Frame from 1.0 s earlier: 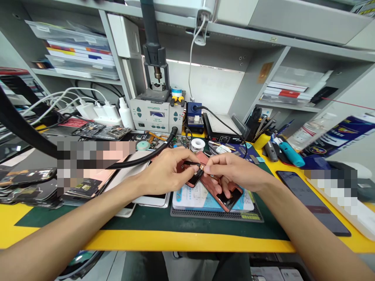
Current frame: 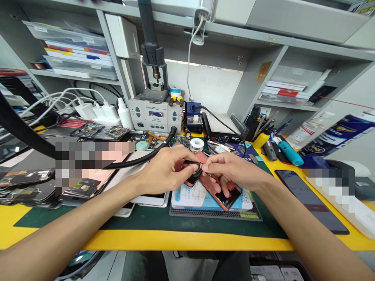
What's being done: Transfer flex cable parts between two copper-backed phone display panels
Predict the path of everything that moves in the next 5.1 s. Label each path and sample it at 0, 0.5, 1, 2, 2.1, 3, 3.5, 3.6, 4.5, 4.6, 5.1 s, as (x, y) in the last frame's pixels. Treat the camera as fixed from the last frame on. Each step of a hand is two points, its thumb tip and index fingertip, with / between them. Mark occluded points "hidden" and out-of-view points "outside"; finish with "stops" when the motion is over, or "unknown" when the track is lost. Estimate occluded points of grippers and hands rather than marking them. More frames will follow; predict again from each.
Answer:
left hand: (197, 168)/(200, 166) (197, 165)/(200, 162) (200, 160)/(199, 158) (200, 169)/(205, 167) (200, 168)/(205, 163) (199, 162)/(200, 155) (205, 170)/(208, 165) (205, 172)/(209, 167) (203, 171)/(207, 167) (204, 171)/(207, 167) (203, 169)/(205, 164)
right hand: (201, 167)/(209, 181) (204, 166)/(210, 175) (211, 163)/(211, 170) (208, 172)/(213, 180) (207, 171)/(211, 179) (211, 167)/(208, 171) (210, 173)/(209, 178) (210, 174)/(210, 180) (206, 174)/(210, 180) (206, 173)/(211, 179) (207, 171)/(213, 178)

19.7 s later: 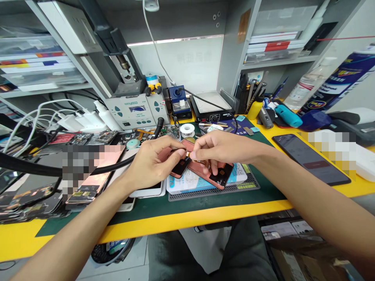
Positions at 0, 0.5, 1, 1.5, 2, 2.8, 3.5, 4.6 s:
copper-backed phone display panel with black end: (207, 166) (208, 166) (209, 166) (208, 166) (205, 166) (203, 168) (199, 168) (200, 169)
left hand: (187, 154)/(188, 153) (187, 154)/(188, 153) (187, 154)/(188, 152) (186, 154)/(188, 152) (183, 152)/(186, 149) (186, 152)/(187, 156) (184, 158)/(181, 164) (186, 152)/(182, 162)
right hand: (190, 158)/(200, 164) (192, 158)/(199, 165) (193, 160)/(201, 166) (190, 158)/(200, 165) (188, 157)/(200, 165) (190, 156)/(196, 163) (187, 160)/(193, 164) (190, 160)/(191, 163)

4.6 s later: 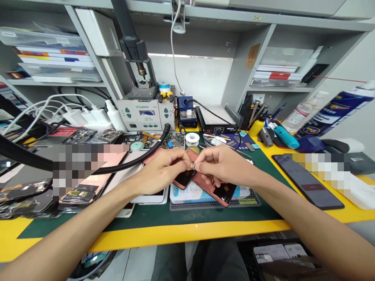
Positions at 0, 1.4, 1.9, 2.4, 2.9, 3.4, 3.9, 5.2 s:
copper-backed phone display panel with flex cable: (172, 169) (179, 167) (177, 168) (174, 165) (193, 159) (208, 145) (220, 135) (192, 123)
left hand: (196, 162)/(190, 171) (159, 129)/(159, 133) (164, 169)/(165, 163) (165, 175)/(165, 165) (181, 168)/(173, 164) (198, 154)/(192, 148) (186, 129)/(189, 122) (186, 143)/(188, 156)
right hand: (199, 170)/(199, 173) (211, 151)/(207, 153) (207, 157)/(202, 157) (211, 157)/(207, 161) (210, 137)/(203, 148) (226, 167)/(222, 168) (231, 155)/(224, 157) (203, 150)/(202, 153)

